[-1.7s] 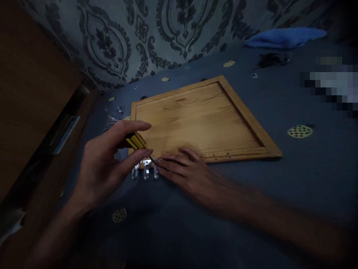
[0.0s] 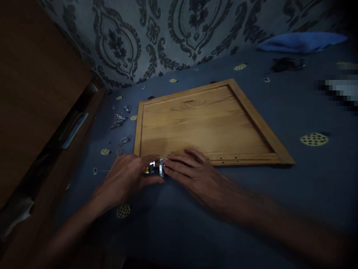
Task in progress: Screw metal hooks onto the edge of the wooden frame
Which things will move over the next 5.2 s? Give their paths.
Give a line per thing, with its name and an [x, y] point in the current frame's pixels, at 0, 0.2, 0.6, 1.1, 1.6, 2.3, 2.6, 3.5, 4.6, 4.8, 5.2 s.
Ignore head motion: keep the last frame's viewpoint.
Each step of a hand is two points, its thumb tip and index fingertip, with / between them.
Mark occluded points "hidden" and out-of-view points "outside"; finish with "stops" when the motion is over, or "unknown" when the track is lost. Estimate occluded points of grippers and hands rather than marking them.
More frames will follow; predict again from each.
yellow and black screwdriver: [147, 170] [147, 170] [91, 141] [139, 147] [149, 151] [152, 145] [148, 146] [152, 140] [130, 135] [130, 139] [138, 141]
left hand: [158, 178]/[159, 157] [158, 177]/[160, 158] [115, 127]/[121, 135] [139, 128]/[143, 142] [155, 136]/[154, 148] [164, 146]/[161, 136] [168, 146]/[162, 133] [162, 144]/[166, 133] [142, 132]/[142, 117] [143, 143]/[143, 120] [149, 148]/[150, 125]

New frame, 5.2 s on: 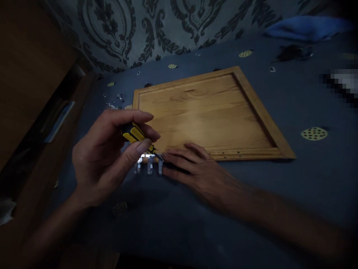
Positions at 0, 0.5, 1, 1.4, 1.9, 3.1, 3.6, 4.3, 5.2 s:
yellow and black screwdriver: [139, 138] [143, 139] [147, 141] [148, 138] [176, 162] [176, 168] [141, 144] [144, 143] [173, 159]
left hand: [151, 145]/[155, 117] [153, 144]/[159, 116] [166, 153]/[164, 119] [158, 140]/[161, 119] [186, 90]/[167, 145] [195, 100]/[192, 116] [164, 133]/[154, 122] [159, 133]/[152, 110] [181, 102]/[178, 110]

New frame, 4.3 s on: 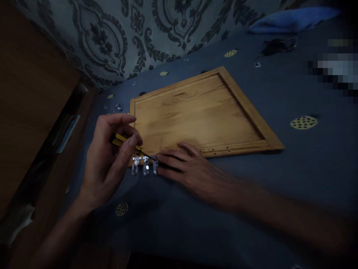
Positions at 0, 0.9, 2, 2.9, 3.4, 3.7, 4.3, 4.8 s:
yellow and black screwdriver: [129, 145] [149, 155] [138, 151] [140, 154] [145, 155] [147, 156] [152, 157] hidden
left hand: [140, 136]/[133, 118] [149, 110]/[150, 117] [141, 108]/[148, 118] [129, 104]/[133, 115] [143, 111]/[141, 120] [145, 116]/[145, 121] [157, 110]/[159, 116] [172, 117]/[173, 130]

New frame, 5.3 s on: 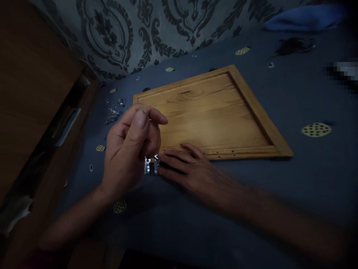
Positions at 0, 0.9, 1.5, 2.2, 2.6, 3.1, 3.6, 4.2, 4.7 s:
yellow and black screwdriver: hidden [97, 149] [109, 149] [125, 148] [145, 152] [151, 152] [140, 151] [130, 150] [131, 150]
left hand: [152, 98]/[168, 126] [160, 157]/[153, 147] [160, 172]/[157, 158] [89, 74]/[121, 130] [129, 100]/[144, 127] [124, 93]/[146, 129] [146, 116]/[159, 139] [145, 158]/[144, 142] [145, 155]/[138, 144]

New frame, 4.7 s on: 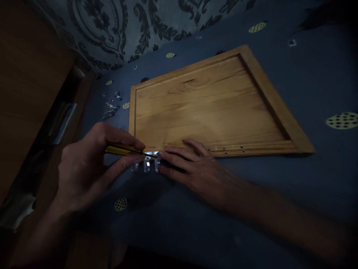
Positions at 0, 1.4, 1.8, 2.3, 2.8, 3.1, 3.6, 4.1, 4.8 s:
yellow and black screwdriver: [126, 150] [129, 152] [132, 152] [121, 151] [130, 149] [136, 150] [135, 146] [111, 142] [118, 142]
left hand: [143, 155]/[134, 144] [138, 156]/[136, 149] [140, 156]/[139, 148] [132, 154]/[129, 143] [138, 155]/[136, 144] [146, 154]/[143, 146] [144, 149]/[144, 143] [121, 144]/[115, 130] [127, 143]/[124, 132]

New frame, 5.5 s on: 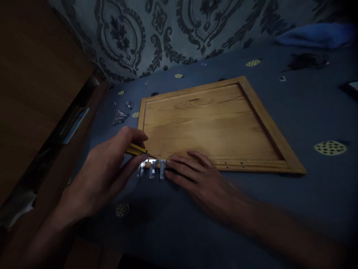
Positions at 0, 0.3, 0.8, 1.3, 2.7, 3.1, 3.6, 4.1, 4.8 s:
yellow and black screwdriver: [138, 150] [132, 148] [134, 152] [137, 152] [132, 153] [139, 156] [144, 157] [150, 152] [136, 149]
left hand: [144, 153]/[147, 144] [139, 152]/[143, 142] [139, 152]/[144, 141] [143, 154]/[147, 142] [139, 157]/[144, 136] [144, 159]/[149, 140] [154, 161]/[152, 150] [155, 155]/[156, 148] [142, 151]/[143, 139]

